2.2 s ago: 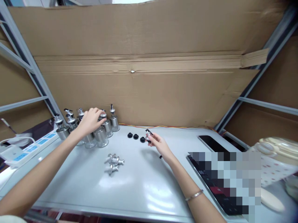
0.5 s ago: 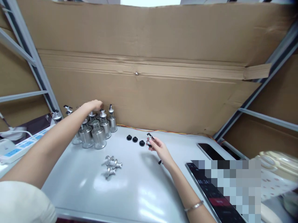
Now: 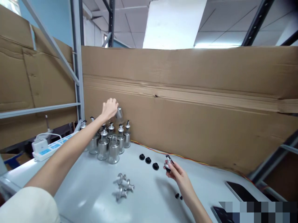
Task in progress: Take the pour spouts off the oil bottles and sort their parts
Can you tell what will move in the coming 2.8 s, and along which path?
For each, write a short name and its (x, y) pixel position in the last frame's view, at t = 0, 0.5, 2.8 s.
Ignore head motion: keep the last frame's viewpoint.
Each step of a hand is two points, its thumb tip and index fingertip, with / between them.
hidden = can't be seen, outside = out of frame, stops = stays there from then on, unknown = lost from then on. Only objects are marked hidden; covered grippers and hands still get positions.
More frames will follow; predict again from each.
glass oil bottle with steel sleeve: (119, 113) hidden (106, 149)
right hand: (168, 163)/(164, 163) (167, 164)/(165, 165) (171, 164)/(170, 165)

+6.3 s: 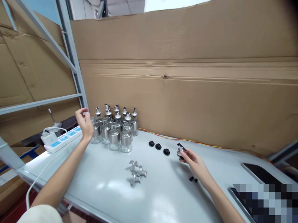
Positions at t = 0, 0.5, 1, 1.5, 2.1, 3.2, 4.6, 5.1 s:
assembled pour spout with black lever: (181, 151) (182, 150) (187, 150) (185, 154) (184, 164) (180, 164) (184, 172) (181, 170)
glass oil bottle with steel sleeve: (126, 140) (130, 140) (170, 187) (170, 185) (171, 185) (172, 185) (175, 190) (172, 187)
left hand: (87, 113)/(88, 109) (134, 127)/(131, 125) (179, 163)/(178, 158) (178, 185)/(184, 171) (180, 186)/(182, 162) (179, 184)/(190, 166) (180, 192)/(185, 166) (179, 184)/(180, 170)
right hand: (180, 151)/(177, 152) (182, 150)/(179, 151) (194, 147)/(185, 151) (190, 159)/(184, 156) (195, 166)/(178, 162) (189, 164)/(180, 165) (176, 179)/(183, 173) (176, 175)/(178, 170)

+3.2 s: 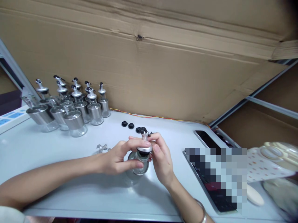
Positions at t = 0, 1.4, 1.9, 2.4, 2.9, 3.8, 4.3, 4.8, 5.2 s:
assembled pour spout with black lever: (144, 145) (148, 152) (145, 149) (142, 142) (91, 95) (81, 101) stops
glass oil bottle with steel sleeve: (137, 164) (139, 168) (137, 165) (136, 166) (92, 115) (88, 120) stops
left hand: (142, 165)/(153, 147) (143, 171)/(150, 146) (143, 164)/(145, 149) (142, 158)/(142, 140) (97, 108)/(96, 94) (64, 113)/(72, 99) (65, 108)/(71, 102) (106, 165)/(118, 154) (106, 155)/(117, 153)
right hand: (153, 144)/(146, 145) (139, 162)/(147, 154) (140, 157)/(142, 151) (155, 162)/(150, 141) (154, 142)/(151, 133) (151, 140)/(147, 134) (150, 139)/(146, 134) (148, 136)/(144, 136) (156, 131)/(153, 128)

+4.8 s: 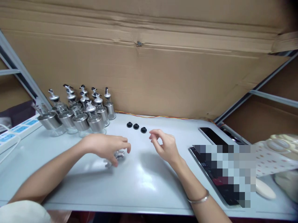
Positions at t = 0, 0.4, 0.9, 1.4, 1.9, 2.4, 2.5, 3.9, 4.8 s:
silver metal spout body: (120, 155) (122, 151) (153, 160) (145, 155) (148, 152) (148, 154) stops
small black spout tip: hidden hidden hidden hidden hidden hidden (158, 134) (150, 147) (151, 148)
left hand: (116, 163)/(126, 153) (115, 155)/(124, 153) (155, 166)/(152, 157) (145, 153)/(142, 147) (149, 148)/(147, 152) (149, 155)/(149, 156) (148, 154)/(148, 155) (150, 150)/(149, 155) (150, 152)/(151, 156)
right hand: (153, 135)/(149, 135) (160, 130)/(157, 127) (159, 134)/(155, 134) (147, 151)/(145, 151) (147, 147)/(147, 149) (152, 141)/(152, 145) (161, 134)/(160, 138) (150, 148)/(148, 146) (151, 149)/(149, 147)

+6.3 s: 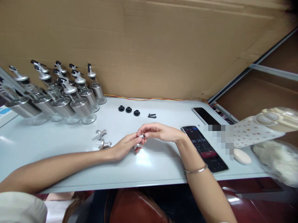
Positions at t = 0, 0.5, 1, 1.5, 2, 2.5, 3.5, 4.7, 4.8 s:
silver metal spout body: (139, 141) (137, 137) (136, 136) (136, 136) (148, 123) (152, 121) (143, 134) (138, 138) (137, 139)
black rubber stopper: (136, 113) (136, 113) (136, 113) (136, 113) (136, 113) (137, 113) (135, 136) (133, 138) (133, 139)
left hand: (143, 137)/(143, 144) (144, 142)/(142, 135) (143, 141)/(140, 132) (145, 141)/(140, 131) (135, 122)/(136, 117) (138, 111)/(136, 111) (132, 140)/(131, 137) (134, 142)/(131, 141) (134, 142)/(131, 141)
right hand: (143, 136)/(138, 137) (142, 136)/(135, 131) (141, 133)/(137, 132) (138, 136)/(136, 132) (149, 120)/(149, 121) (153, 118)/(152, 119) (146, 134)/(147, 132) (138, 141)/(143, 138) (137, 141)/(142, 138)

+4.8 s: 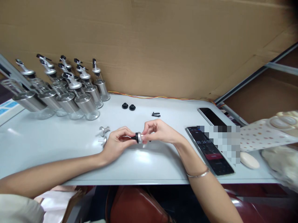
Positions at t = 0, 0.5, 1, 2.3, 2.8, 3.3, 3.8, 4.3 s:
silver metal spout body: (141, 138) (140, 137) (140, 132) (138, 134) (138, 135) (138, 132) (137, 129) (136, 128)
left hand: (137, 141)/(135, 139) (137, 141)/(138, 138) (137, 137)/(137, 131) (138, 138)/(133, 136) (139, 141)/(133, 138) (138, 138)/(132, 134) (137, 138)/(135, 131) (137, 137)/(139, 129)
right hand: (141, 140)/(146, 137) (140, 139)/(144, 137) (140, 131)/(139, 131) (141, 141)/(137, 135) (141, 144)/(138, 137) (139, 141)/(137, 133) (142, 139)/(141, 131) (138, 140)/(139, 131)

